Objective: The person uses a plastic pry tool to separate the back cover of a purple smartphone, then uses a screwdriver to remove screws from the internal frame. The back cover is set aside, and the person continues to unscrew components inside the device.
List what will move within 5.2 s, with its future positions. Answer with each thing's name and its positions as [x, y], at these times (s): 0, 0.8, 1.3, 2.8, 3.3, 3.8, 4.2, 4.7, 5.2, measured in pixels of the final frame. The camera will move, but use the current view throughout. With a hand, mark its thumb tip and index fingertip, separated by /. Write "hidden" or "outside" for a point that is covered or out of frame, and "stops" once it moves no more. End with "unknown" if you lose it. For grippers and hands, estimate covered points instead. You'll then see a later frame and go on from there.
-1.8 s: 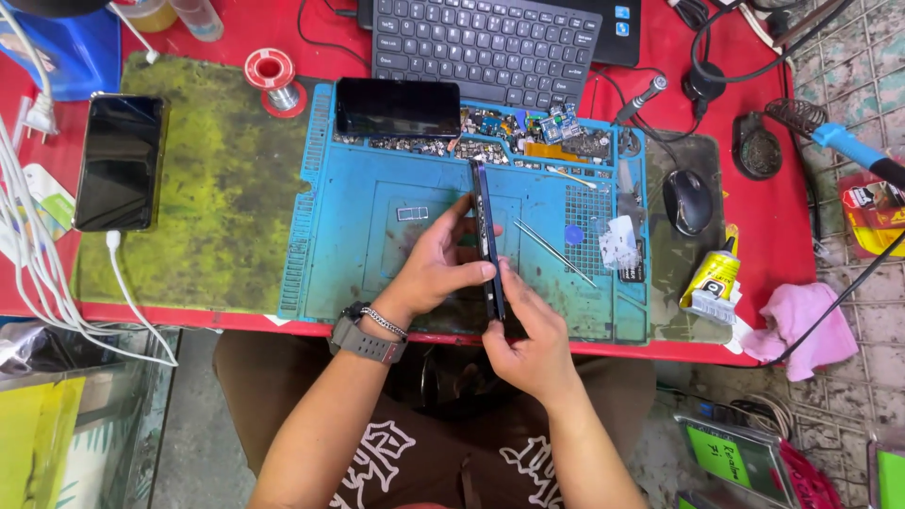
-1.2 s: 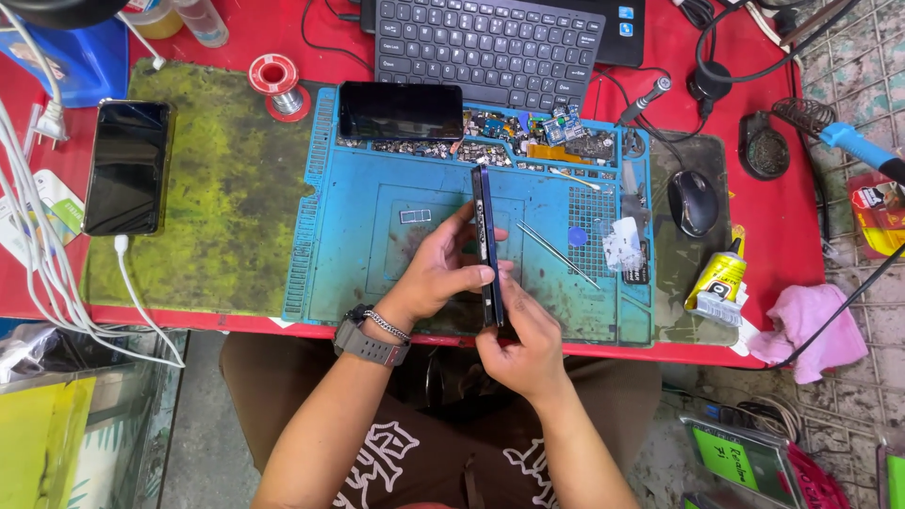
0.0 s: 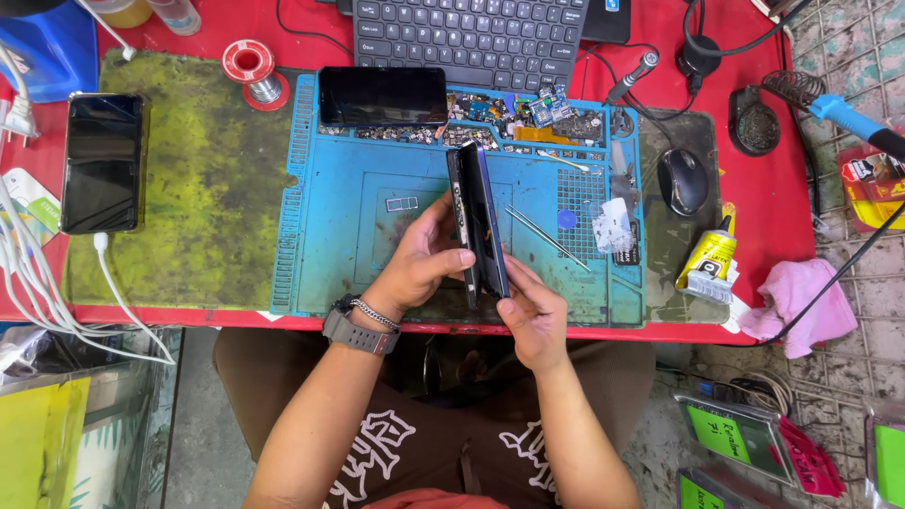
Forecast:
purple phone back cover: [488, 221] [497, 212] [502, 216] [471, 237] [471, 238] [469, 238] [465, 241] [467, 234] [448, 228]
black smartphone body with exposed internals: [462, 229] [461, 227] [461, 224] [443, 242] stops
small SIM card tray: [402, 202] [402, 202] [402, 202] [402, 202] [402, 202] [402, 202] [385, 198] [364, 192] [353, 186]
left hand: [475, 258]/[469, 185] [474, 257]/[467, 187] [480, 265]/[454, 179] [388, 246]/[389, 213] [385, 242]/[382, 214] [384, 236]/[379, 217] [398, 206]/[398, 202] [361, 194]/[363, 184] [350, 191]/[344, 182]
right hand: [502, 298]/[506, 260] [524, 289]/[515, 254] [515, 292]/[515, 255] [465, 296]/[497, 264] [464, 293]/[496, 262] [458, 290]/[490, 254] [460, 294]/[499, 256] [470, 293]/[505, 256] [586, 163]/[618, 132]

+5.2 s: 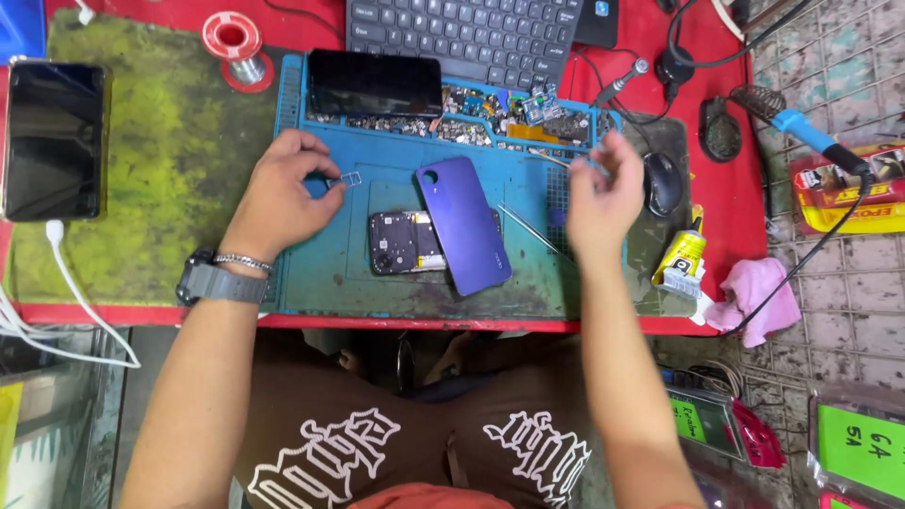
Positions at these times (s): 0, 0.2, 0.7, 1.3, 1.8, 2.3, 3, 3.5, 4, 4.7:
silver precision screwdriver: [621, 82] [621, 79] [645, 78] [434, 161] [442, 171] [433, 176] [417, 198] [412, 200] [429, 198] [431, 188]
left hand: [343, 185]/[337, 175] [327, 187]/[336, 170] [329, 185]/[338, 169] [345, 185]/[337, 167] [393, 278]/[374, 212] stops
right hand: [578, 165]/[610, 137] [603, 98]/[637, 73] [623, 74]/[626, 77] [430, 180]/[449, 122] [436, 190]/[455, 137] [432, 193]/[441, 146] [419, 206]/[409, 181] [408, 208]/[400, 184] [417, 205]/[419, 186] [421, 201]/[425, 171]

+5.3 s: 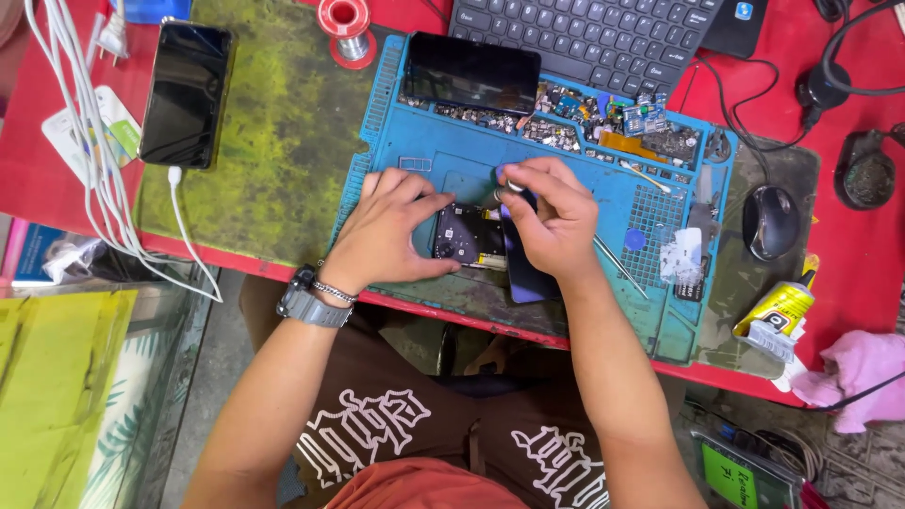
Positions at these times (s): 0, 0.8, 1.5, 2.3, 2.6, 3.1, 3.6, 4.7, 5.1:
silver precision screwdriver: [506, 191] [524, 163] [486, 178] [479, 175] [465, 191] [465, 192] [474, 183] [509, 155] [512, 156]
left hand: [453, 271]/[450, 203] [461, 202]/[460, 198] [448, 272]/[439, 205] [451, 265]/[444, 202] [449, 266]/[444, 202] [449, 265]/[444, 201] [451, 266]/[444, 202] [452, 186]/[451, 184] [429, 181]/[437, 175]
right hand: [504, 193]/[506, 168] [525, 169]/[551, 124] [484, 186]/[498, 146] [481, 182]/[490, 148] [463, 194]/[462, 173] [458, 189]/[458, 180] [477, 182]/[475, 167] [512, 158]/[534, 118] [512, 158]/[537, 116]

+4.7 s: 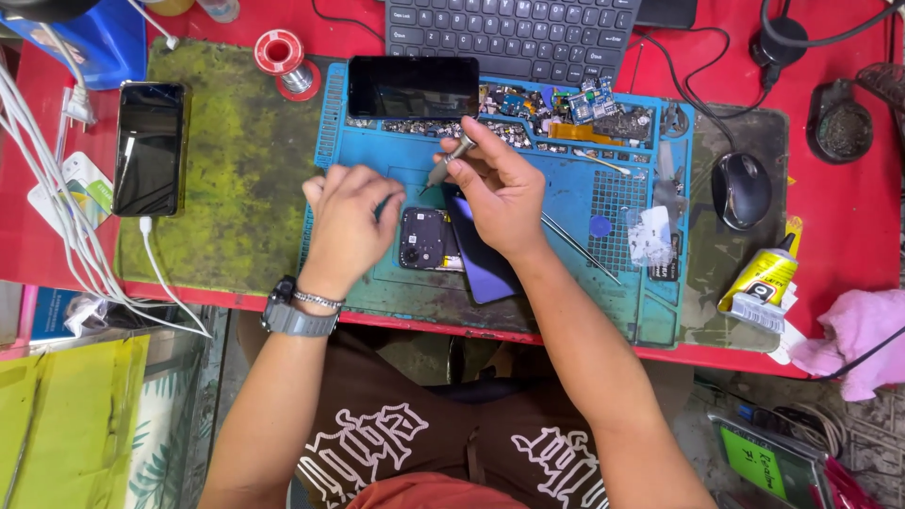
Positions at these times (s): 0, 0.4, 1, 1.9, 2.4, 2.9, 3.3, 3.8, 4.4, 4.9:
silver precision screwdriver: [447, 161] [450, 162] [413, 188] [400, 209] [403, 202] [416, 187] [433, 174] [445, 165] stops
left hand: [403, 198]/[402, 196] [380, 197]/[387, 189] [409, 259]/[399, 216] [406, 262]/[402, 216] [407, 261]/[401, 215] [408, 248]/[401, 211] [404, 221]/[403, 211] [405, 222]/[396, 224] [400, 199]/[393, 201] [381, 199]/[390, 197]
right hand: [451, 163]/[464, 121] [451, 163]/[467, 119] [414, 195]/[412, 163] [401, 208]/[394, 198] [407, 201]/[401, 184] [413, 196]/[413, 169] [436, 175]/[444, 136] [449, 162]/[460, 123] stops

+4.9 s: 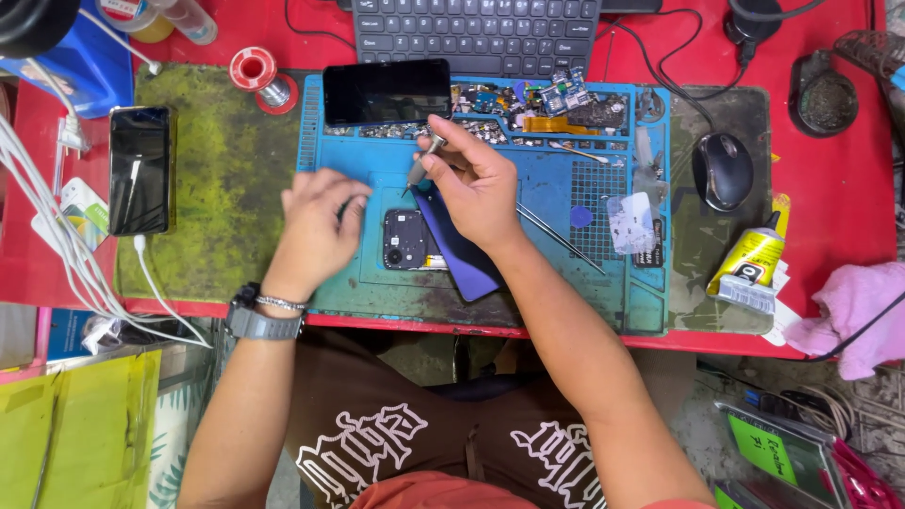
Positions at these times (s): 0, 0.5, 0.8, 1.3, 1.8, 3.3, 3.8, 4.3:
silver precision screwdriver: [423, 163] [391, 200] [383, 212] [377, 221] [379, 218] [430, 159] [415, 176] [381, 223]
left hand: [360, 202]/[370, 199] [369, 246]/[386, 231] [374, 249]/[383, 236] [378, 251]/[386, 238] [375, 251]/[384, 237] [373, 195]/[376, 191] [362, 233]/[379, 221] [367, 259]/[374, 248]
right hand: [428, 158]/[434, 120] [389, 203]/[386, 172] [388, 211]/[377, 187] [381, 220]/[366, 207] [378, 223]/[365, 205] [435, 156]/[443, 114] [416, 176]/[423, 135] [387, 223]/[380, 195]

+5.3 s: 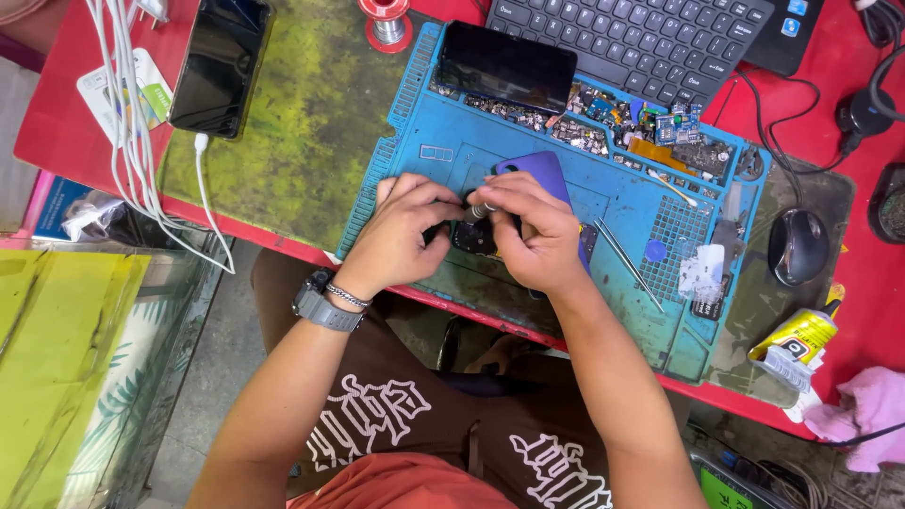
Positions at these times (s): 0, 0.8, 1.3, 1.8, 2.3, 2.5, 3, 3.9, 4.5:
silver precision screwdriver: [478, 212] [482, 208] [500, 189] [485, 211] [488, 208] [493, 199] [537, 166] [505, 202] [487, 214]
left hand: [446, 233]/[460, 222] [449, 235]/[461, 220] [459, 235]/[468, 218] [456, 237]/[466, 222] [456, 237]/[466, 221] [457, 235]/[467, 221] [464, 197]/[469, 194] [449, 232]/[477, 225] [456, 232]/[470, 228]
right hand: [485, 205]/[478, 195] [477, 215]/[484, 189] [501, 190]/[513, 154] [482, 215]/[484, 193] [479, 219]/[487, 189] [490, 201]/[495, 175] [537, 164]/[561, 127] [502, 199]/[511, 168] [476, 227]/[486, 199]

